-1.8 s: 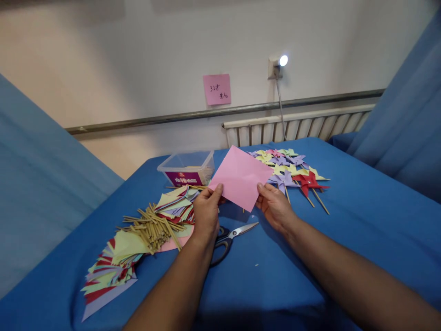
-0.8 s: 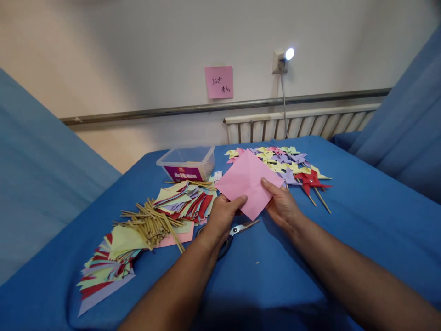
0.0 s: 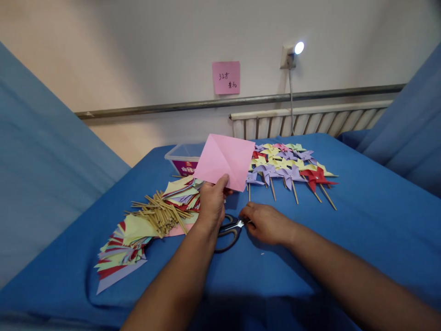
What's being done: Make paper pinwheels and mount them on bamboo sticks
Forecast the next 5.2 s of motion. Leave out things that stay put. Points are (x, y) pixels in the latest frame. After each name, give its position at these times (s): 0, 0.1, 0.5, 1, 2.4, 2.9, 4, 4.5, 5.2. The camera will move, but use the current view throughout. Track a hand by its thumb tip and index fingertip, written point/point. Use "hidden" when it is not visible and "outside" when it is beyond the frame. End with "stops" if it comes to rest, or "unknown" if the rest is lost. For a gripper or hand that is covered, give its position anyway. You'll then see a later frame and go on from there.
pink square paper: (227, 162) (227, 161) (230, 163) (229, 164) (212, 159) (220, 142) (250, 156) (223, 149) (210, 142)
dark-handled scissors: (237, 225) (241, 225) (249, 232) (250, 226) (232, 216) (269, 174) (281, 165) (261, 182) (248, 195)
left hand: (231, 175)/(228, 175) (231, 176)/(228, 175) (233, 177)/(231, 177) (238, 179)/(233, 177) (216, 169)/(215, 173) (222, 158)/(221, 164) (251, 172)/(249, 180) (229, 162)/(228, 166) (218, 160)/(219, 167)
right hand: (253, 224)/(242, 220) (256, 223)/(245, 220) (262, 226)/(254, 219) (258, 212)/(248, 214) (231, 232)/(234, 227) (256, 182)/(256, 189) (261, 173)/(267, 176) (253, 186)/(254, 196) (242, 205)/(249, 213)

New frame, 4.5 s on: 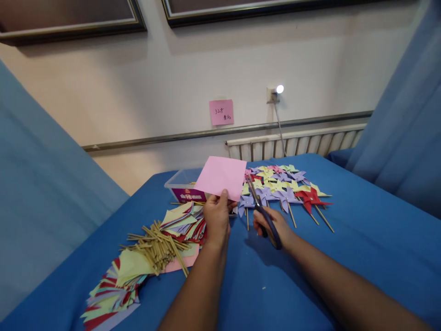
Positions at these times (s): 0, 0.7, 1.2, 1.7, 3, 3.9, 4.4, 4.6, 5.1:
pink square paper: (223, 177) (211, 172) (214, 175) stops
dark-handled scissors: (260, 209) (249, 222) (249, 223) (248, 224) stops
left hand: (229, 189)/(228, 193) (218, 189)/(220, 194) stops
right hand: (253, 212)/(255, 222) (243, 233)/(251, 241) (243, 229)/(250, 240) (244, 232)/(249, 242) stops

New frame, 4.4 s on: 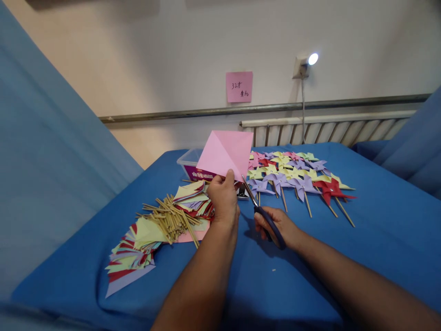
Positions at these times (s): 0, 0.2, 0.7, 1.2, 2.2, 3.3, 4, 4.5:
pink square paper: (227, 154) (227, 154) (227, 153) (230, 155) (236, 153) (239, 152) (241, 151) (237, 153)
left hand: (233, 169)/(232, 177) (233, 170)/(232, 178) (233, 169)/(233, 176) (236, 170)/(234, 178) (239, 170)/(237, 179) (242, 171)/(239, 180) (243, 171)/(241, 181) (238, 168)/(237, 170)

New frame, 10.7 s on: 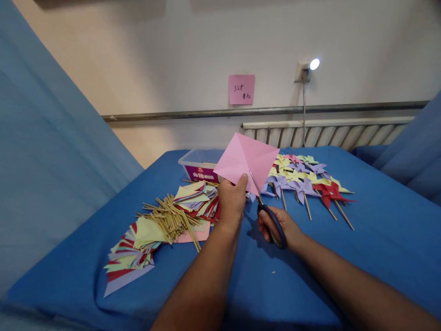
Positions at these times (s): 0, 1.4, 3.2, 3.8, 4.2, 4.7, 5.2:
pink square paper: (247, 162) (247, 163) (274, 174) (273, 173) (266, 177) (267, 171) (272, 177)
dark-handled scissors: (262, 205) (262, 205) (303, 179) (305, 178) (299, 181) (300, 179) (309, 174)
left hand: (247, 175)/(245, 176) (246, 175)/(245, 177) (272, 188)/(267, 189) (268, 185)/(264, 186) (268, 184)/(266, 182) (265, 181)/(261, 179) (269, 189)/(266, 189)
right hand: (257, 211)/(260, 224) (257, 212)/(259, 223) (285, 185)/(288, 183) (286, 185)/(287, 185) (281, 189)/(289, 196) (280, 188)/(285, 191) (290, 182)/(294, 184)

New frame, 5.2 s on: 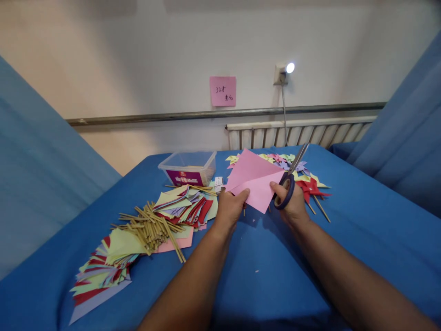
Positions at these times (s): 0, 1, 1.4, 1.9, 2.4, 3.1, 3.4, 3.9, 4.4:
pink square paper: (254, 179) (229, 168) (231, 171) (213, 157) (215, 160) stops
dark-handled scissors: (289, 174) (265, 191) (278, 183) (253, 204) (249, 207) stops
left hand: (252, 191)/(249, 191) (225, 177)/(223, 181) (230, 181)/(227, 182) (213, 171)/(213, 173) (215, 174)/(213, 175) stops
right hand: (271, 183)/(276, 185) (260, 192)/(257, 202) (268, 185)/(266, 195) (247, 212)/(252, 225) (243, 216)/(251, 228) stops

